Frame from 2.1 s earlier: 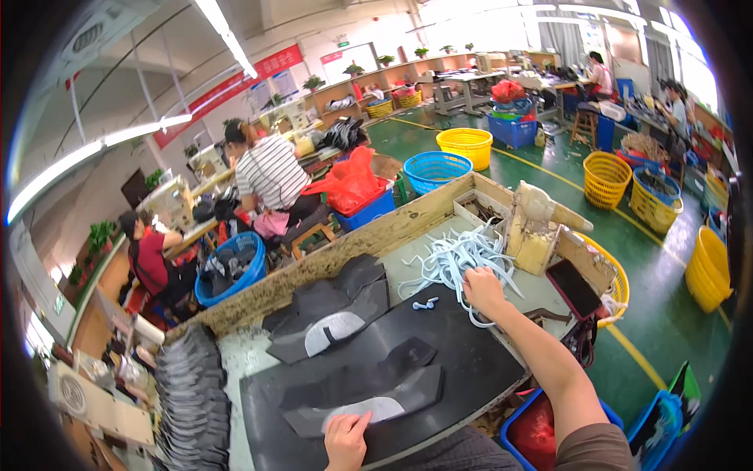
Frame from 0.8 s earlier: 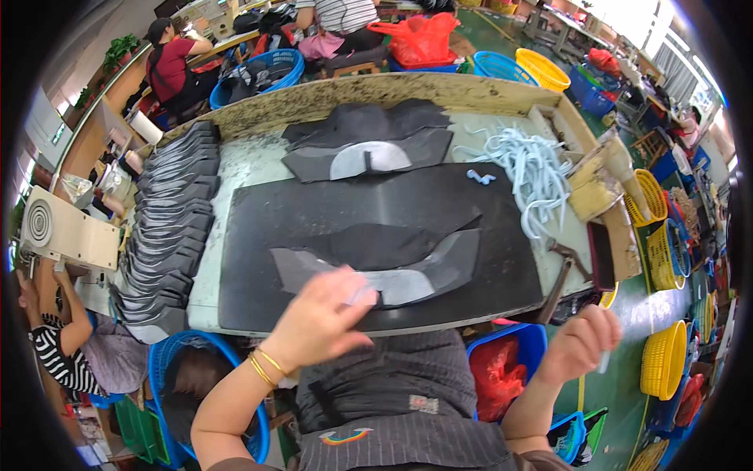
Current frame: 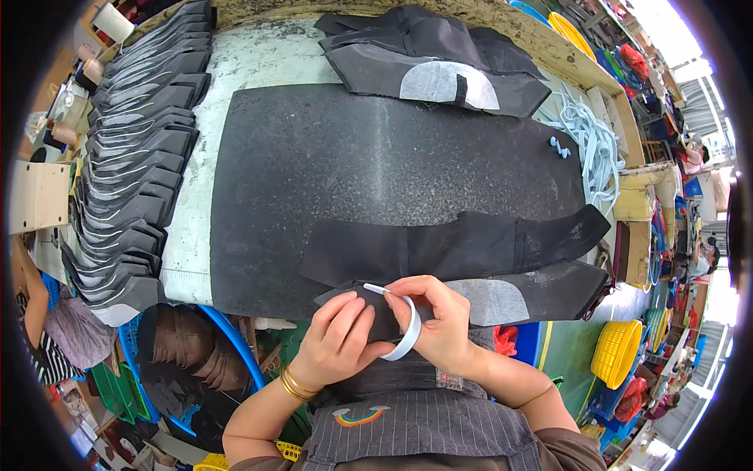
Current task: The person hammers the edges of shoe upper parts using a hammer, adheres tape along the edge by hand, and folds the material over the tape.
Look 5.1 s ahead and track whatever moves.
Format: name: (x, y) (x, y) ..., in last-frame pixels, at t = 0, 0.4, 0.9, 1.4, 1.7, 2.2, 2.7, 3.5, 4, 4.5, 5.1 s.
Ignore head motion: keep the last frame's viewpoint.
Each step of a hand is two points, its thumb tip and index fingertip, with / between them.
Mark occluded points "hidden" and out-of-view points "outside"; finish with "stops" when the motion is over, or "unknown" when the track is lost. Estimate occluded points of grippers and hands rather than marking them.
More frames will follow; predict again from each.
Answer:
black and grey shoe upper: (459, 273) (447, 268) (461, 257) (471, 264) (470, 264) (472, 265) (469, 271) (481, 301) (465, 281) (486, 289) (493, 286)
light blue tape strip: (414, 320) (462, 309) (447, 282) (454, 279) (444, 283) (446, 282) (442, 287) hidden hidden hidden hidden
left hand: (389, 342)/(369, 310) (406, 356)/(386, 298) (439, 353)/(409, 296) (474, 357)/(446, 292) (499, 347)/(475, 287) (516, 336)/(492, 272) (508, 326)/(501, 262) (433, 258)/(483, 211) (393, 262)/(405, 253) (405, 285)/(415, 263) (407, 291)/(420, 271)
right hand: (388, 298)/(394, 287) (445, 307)/(444, 291) (451, 289)/(452, 277) (491, 279)/(494, 267) (487, 274)/(492, 265) (507, 262)/(513, 253) (517, 249)/(523, 243) (463, 274)/(465, 257) (462, 266)/(463, 251) (467, 289)/(457, 265) (463, 301)/(455, 274)

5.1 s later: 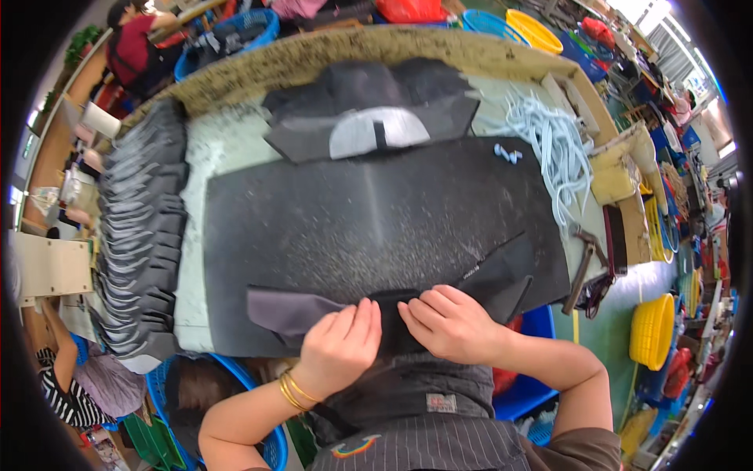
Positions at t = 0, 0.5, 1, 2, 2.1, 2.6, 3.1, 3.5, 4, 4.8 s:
black and grey shoe upper: (392, 316) (399, 317) (399, 315) (382, 317) (382, 315) (388, 321) (396, 336) (386, 331) (393, 325) (402, 303)
left hand: (366, 328)/(373, 309) (371, 344)/(376, 316) (388, 344)/(389, 337) (462, 299)/(452, 288) (454, 285)/(437, 293) (460, 314)/(468, 293) (460, 338)/(478, 302) (439, 348)/(448, 326) (418, 364)/(431, 348) (310, 326)/(319, 306)
right hand: (423, 330)/(407, 306) (427, 345)/(417, 322) (424, 348)/(411, 339) (478, 276)/(481, 264) (483, 291)/(489, 282) (477, 319)/(474, 305) (490, 275)/(503, 261) (466, 352)/(461, 301) (481, 347)/(492, 291) (357, 336)/(355, 307)

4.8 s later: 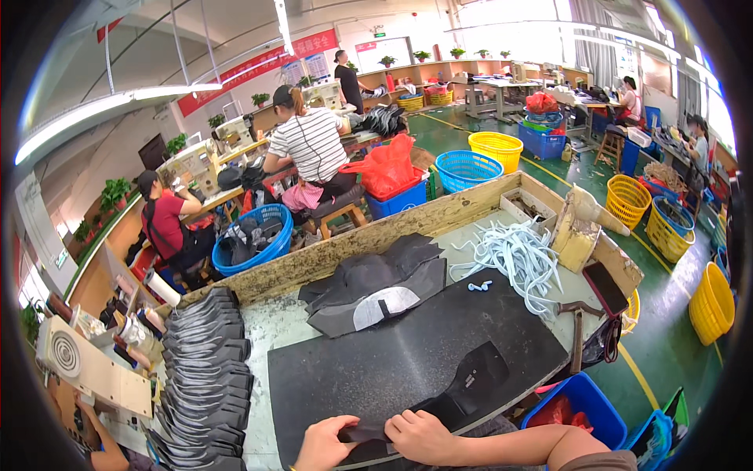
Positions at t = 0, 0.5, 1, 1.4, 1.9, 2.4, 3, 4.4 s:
black and grey shoe upper: (424, 412) (420, 425) (418, 427) (427, 430) (433, 430) (470, 395) (464, 394) (434, 419)
left hand: (356, 438)/(361, 424) (340, 433)/(354, 418) (333, 431)/(348, 419) (329, 426)/(346, 413) (343, 426)/(353, 415) (331, 420)/(345, 419) (334, 421)/(345, 417) (391, 455)/(396, 427)
right hand: (395, 443)/(389, 422) (382, 449)/(387, 441) (373, 452)/(378, 440) (380, 447)/(373, 427) (382, 448)/(370, 422) (361, 447)/(356, 424) (356, 450)/(354, 427) (409, 459)/(407, 449)

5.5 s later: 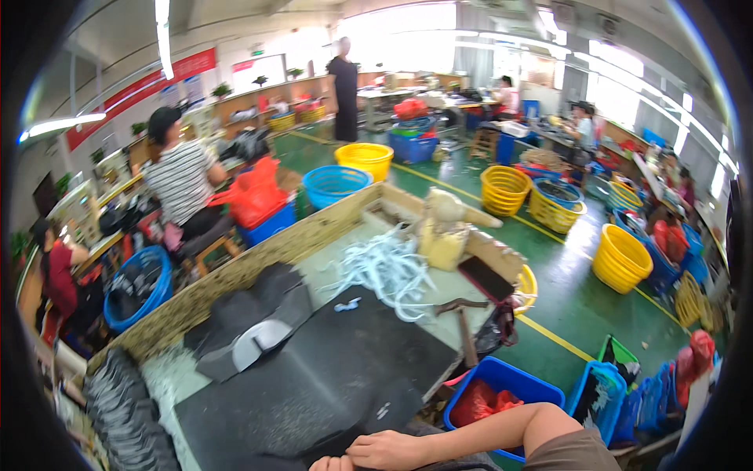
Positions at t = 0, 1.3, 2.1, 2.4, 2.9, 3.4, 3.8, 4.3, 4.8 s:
black and grey shoe upper: (335, 445) (332, 435) (376, 425) (307, 385) (436, 440) outside (248, 470) (170, 433) (169, 420)
light blue tape strip: hidden hidden hidden hidden hidden hidden hidden (408, 296) (404, 325)
left hand: (352, 469)/(346, 457) (352, 466)/(348, 453) (327, 460)/(326, 450) (237, 435)/(240, 429) (316, 437)/(302, 420) (326, 444)/(302, 422) (320, 446)/(300, 427) (207, 443)/(190, 425) (264, 350)/(263, 332)
right hand: (371, 467)/(364, 461) (371, 455)/(359, 451) (368, 399)/(363, 393) (387, 199)/(383, 200) (319, 400)/(303, 396) (326, 399)/(313, 397) (318, 396)/(308, 398) (405, 313)/(414, 305) (409, 334)/(411, 332)

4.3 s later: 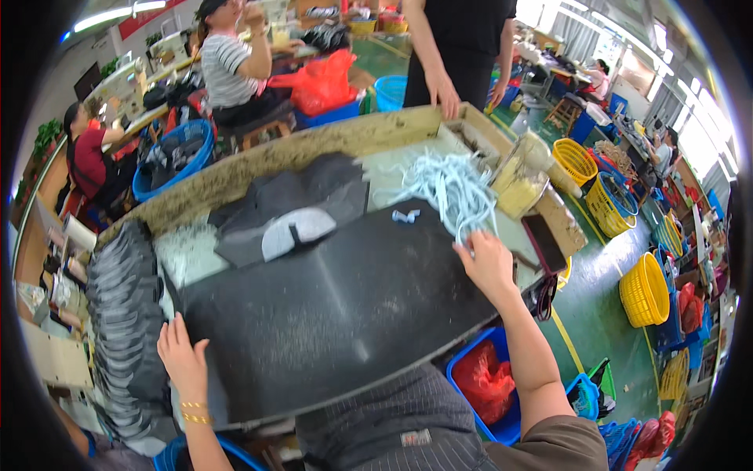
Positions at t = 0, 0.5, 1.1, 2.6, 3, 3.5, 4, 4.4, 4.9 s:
black and grey shoe upper: (292, 221) (294, 213) (324, 329) (348, 322) (348, 322) (348, 322) (348, 322) (348, 322) (324, 325)
light blue tape strip: (465, 233) (453, 263) (459, 266) (512, 266) (465, 298) (448, 325) (574, 249) (590, 86) (601, 198)
light blue tape strip: hidden hidden (448, 236) (458, 242) (436, 246) stops
left hand: (199, 344)/(186, 322) (291, 249)/(296, 229) (324, 362)/(328, 351) (465, 255)/(474, 244) (453, 280)/(457, 276) (398, 292)/(406, 288) (330, 337)/(328, 318) (342, 370)/(336, 354) (330, 373)/(332, 360)
right hand: (456, 250)/(468, 246) (455, 275)/(457, 273) (460, 275)/(456, 271) (503, 286)/(500, 257) (469, 324)/(450, 312) (462, 345)/(441, 339) (563, 222)/(551, 187) (587, 77)/(591, 76) (602, 214)/(598, 194)

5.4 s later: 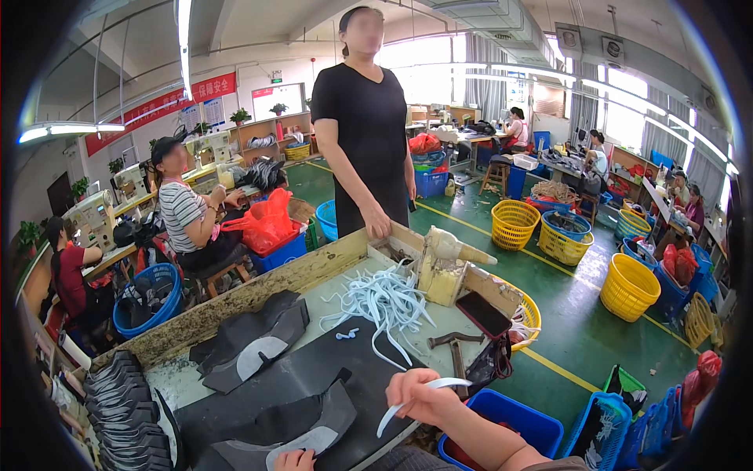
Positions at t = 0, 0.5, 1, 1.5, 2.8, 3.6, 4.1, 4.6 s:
light blue tape strip: (421, 389) (388, 434) (361, 455) (354, 461) hidden outside outside hidden
left hand: (313, 463)/(311, 453) (313, 460)/(313, 452) outside/(326, 458) outside/(297, 465) stops
right hand: (416, 388)/(409, 400) (354, 452)/(342, 445) (329, 466)/(318, 462) (318, 464)/(312, 457) outside outside outside outside

